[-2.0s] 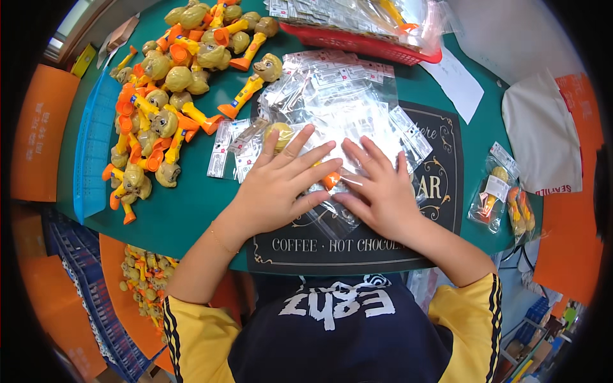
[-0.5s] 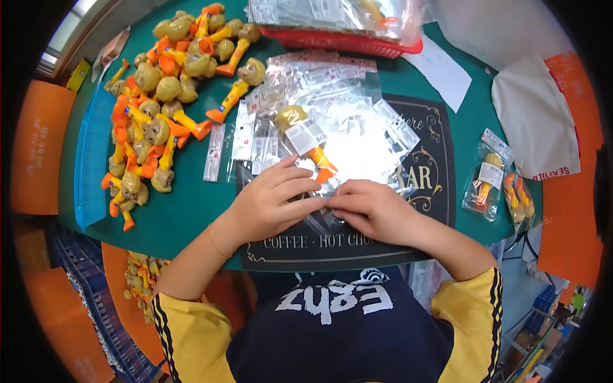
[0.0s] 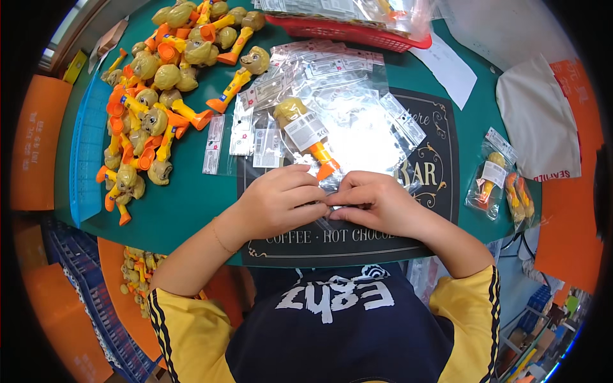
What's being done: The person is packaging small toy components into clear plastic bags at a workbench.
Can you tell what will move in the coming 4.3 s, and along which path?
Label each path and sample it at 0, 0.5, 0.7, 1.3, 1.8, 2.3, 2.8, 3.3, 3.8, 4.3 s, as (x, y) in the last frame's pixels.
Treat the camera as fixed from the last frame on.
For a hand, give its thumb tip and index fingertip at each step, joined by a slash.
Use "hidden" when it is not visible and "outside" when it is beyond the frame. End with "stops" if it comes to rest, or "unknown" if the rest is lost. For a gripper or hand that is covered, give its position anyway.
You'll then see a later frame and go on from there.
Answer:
yellow and orange toy in a clear bag: (306, 134) (305, 131) (307, 132) (374, 169) (374, 169) (350, 154) (350, 157) (344, 153) (337, 157) (318, 152)
left hand: (316, 211)/(319, 207) (316, 207)/(318, 201) (320, 208)/(320, 202) (313, 208)/(313, 201) (315, 222)/(317, 220) (315, 230)/(330, 223) (323, 239)/(339, 237) (328, 242)/(346, 237) (332, 243)/(345, 240) (318, 240)/(330, 233)
right hand: (339, 217)/(331, 204) (334, 217)/(331, 210) (350, 221)/(349, 214) (434, 295)/(434, 293) (379, 235)/(370, 215) (361, 222)/(374, 210) (366, 231)/(367, 214) (365, 226)/(369, 198) (369, 210)/(377, 202) (362, 198)/(356, 187)

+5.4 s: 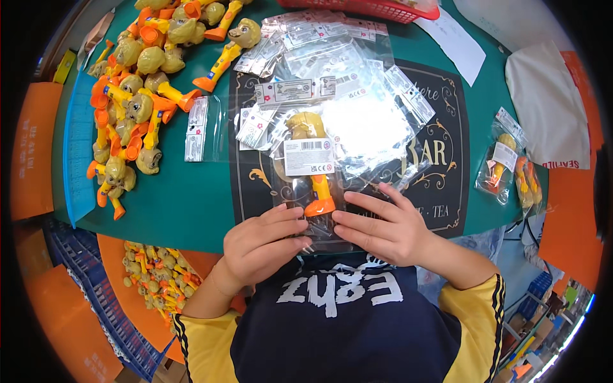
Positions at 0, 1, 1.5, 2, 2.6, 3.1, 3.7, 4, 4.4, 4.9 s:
yellow and orange toy in a clear bag: (310, 158) (293, 181) (295, 179) (292, 175) (291, 168) (289, 173) (291, 180) (287, 188) (285, 199) (288, 199)
left hand: (303, 242)/(298, 241) (290, 253)/(296, 246) (299, 254)/(296, 250) (290, 254)/(284, 248) (291, 246)/(289, 234) (283, 236)/(280, 246) (282, 237)/(281, 248) (283, 238)/(277, 247) (276, 244)/(249, 202) (281, 244)/(248, 200)
right hand: (355, 241)/(338, 229) (357, 243)/(337, 235) (354, 242)/(343, 241) (350, 244)/(351, 238) (348, 215)/(348, 210) (343, 212)/(346, 210) (329, 216)/(341, 215) (324, 220)/(336, 218) (338, 210)/(339, 189) (330, 220)/(328, 187)

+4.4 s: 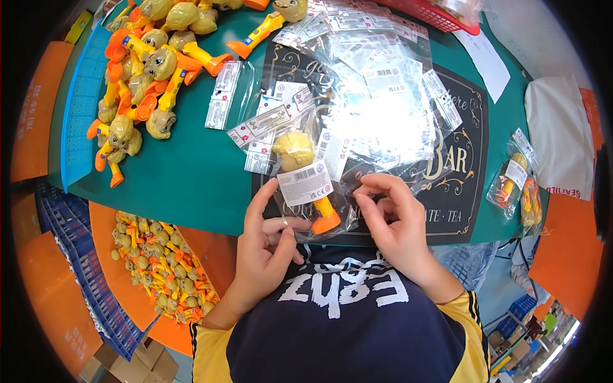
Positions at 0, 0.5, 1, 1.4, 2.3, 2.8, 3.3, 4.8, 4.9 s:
yellow and orange toy in a clear bag: (306, 184) (311, 185) (440, 159) (513, 162) (521, 175) stops
yellow and orange toy figure: (270, 23) (270, 23) (270, 23) (270, 23) (326, 4) (394, 182) (404, 168) (371, 203) (370, 201)
clear plastic bag with printed header: (300, 157) (300, 157) (303, 177) (288, 164) (300, 151) (301, 159) (299, 164) (301, 148) (307, 147)
left hand: (289, 231)/(265, 183) (296, 231)/(264, 181) (368, 233)/(386, 190) (326, 205)/(344, 178) (341, 208)/(339, 192) (330, 199)/(328, 186) (337, 217)/(332, 193) (343, 204)/(344, 200) (347, 206)/(350, 201)
right hand: (359, 202)/(363, 181) (351, 212)/(353, 178) (455, 176)/(450, 164) (523, 163)/(529, 160) (333, 20)/outside (415, 195)/(415, 175) (421, 189)/(426, 178) (377, 221)/(385, 208) (367, 218)/(370, 196)

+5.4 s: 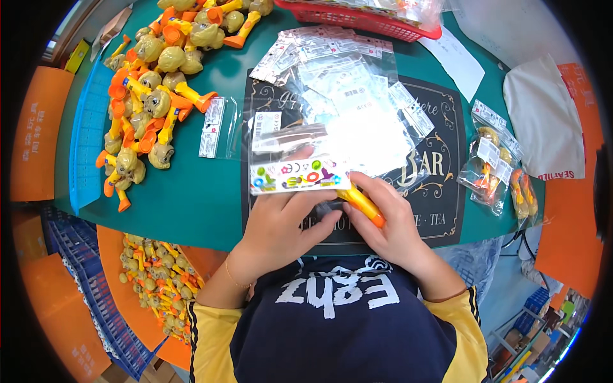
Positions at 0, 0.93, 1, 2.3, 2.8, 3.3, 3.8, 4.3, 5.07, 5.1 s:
yellow and orange toy figure: (349, 193) (335, 178) (330, 180) (301, 163) (273, 160) (306, 165) (297, 172) stops
clear plastic bag with printed header: (295, 149) (304, 131) (304, 129) (272, 137) (263, 154) (300, 159) (292, 165) stops
left hand: (332, 217)/(330, 195) (334, 214)/(333, 188) (328, 213)/(326, 186) (329, 215)/(334, 187) (336, 227)/(348, 200) (315, 232)/(320, 213) (302, 212)/(321, 191) (302, 242)/(333, 229) (320, 246)/(321, 243) (320, 246)/(321, 243)
right hand: (350, 208)/(352, 172) (344, 218)/(359, 161) (347, 234)/(358, 175) (346, 200)/(344, 185) (324, 184)/(330, 173) (342, 204)/(356, 204) (362, 214)/(373, 209) (359, 219)/(352, 205) (342, 255)/(335, 247) (343, 255)/(336, 247)

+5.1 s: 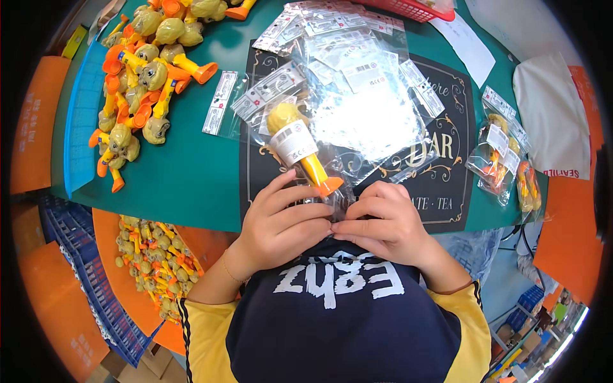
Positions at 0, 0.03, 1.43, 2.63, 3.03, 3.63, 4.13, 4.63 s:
yellow and orange toy figure: (302, 149) (303, 149) (352, 149) (350, 158) (344, 156) (335, 157) (331, 157) (329, 156)
clear plastic bag with printed header: (294, 143) (295, 143) (352, 140) (350, 148) (343, 145) (334, 145) (329, 145) (326, 145)
left hand: (321, 227)/(323, 223) (322, 227)/(323, 223) (328, 229)/(328, 229) (323, 234)/(324, 235) (319, 233)/(315, 234) (325, 237)/(324, 230) (317, 218)/(312, 216) (319, 218)/(313, 209)
right hand: (345, 237)/(338, 228) (345, 237)/(338, 228) (411, 243)/(407, 236) (377, 234)/(369, 234) (383, 226)/(386, 224) (371, 227)/(382, 228) (376, 220)/(383, 215) (375, 205)/(380, 203)

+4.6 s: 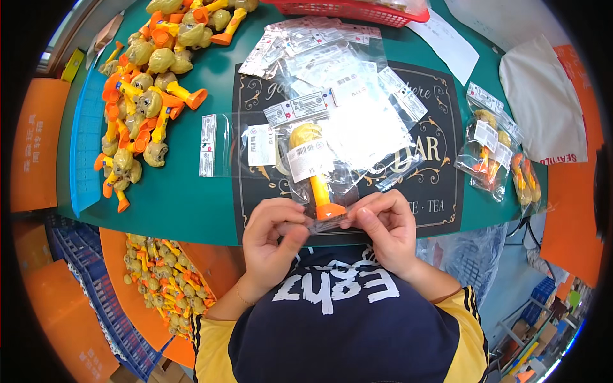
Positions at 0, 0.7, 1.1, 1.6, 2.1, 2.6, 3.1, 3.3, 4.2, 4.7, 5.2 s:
left hand: (309, 229)/(304, 221) (318, 242)/(316, 215) (317, 232)/(317, 218) (305, 217)/(307, 224) (305, 217)/(303, 230) (307, 219)/(302, 231) (309, 219)/(298, 203) (307, 220)/(294, 186) (293, 215)/(286, 194) (289, 221)/(290, 201) (294, 218)/(283, 188)
right hand: (363, 213)/(367, 211) (367, 217)/(372, 212) (373, 209)/(376, 208) (363, 203)/(371, 207) (354, 208)/(370, 209) (349, 210)/(369, 213) (351, 208)/(371, 194) (367, 199)/(378, 182) (353, 198)/(368, 188) (352, 193)/(338, 178) (349, 196)/(340, 180)

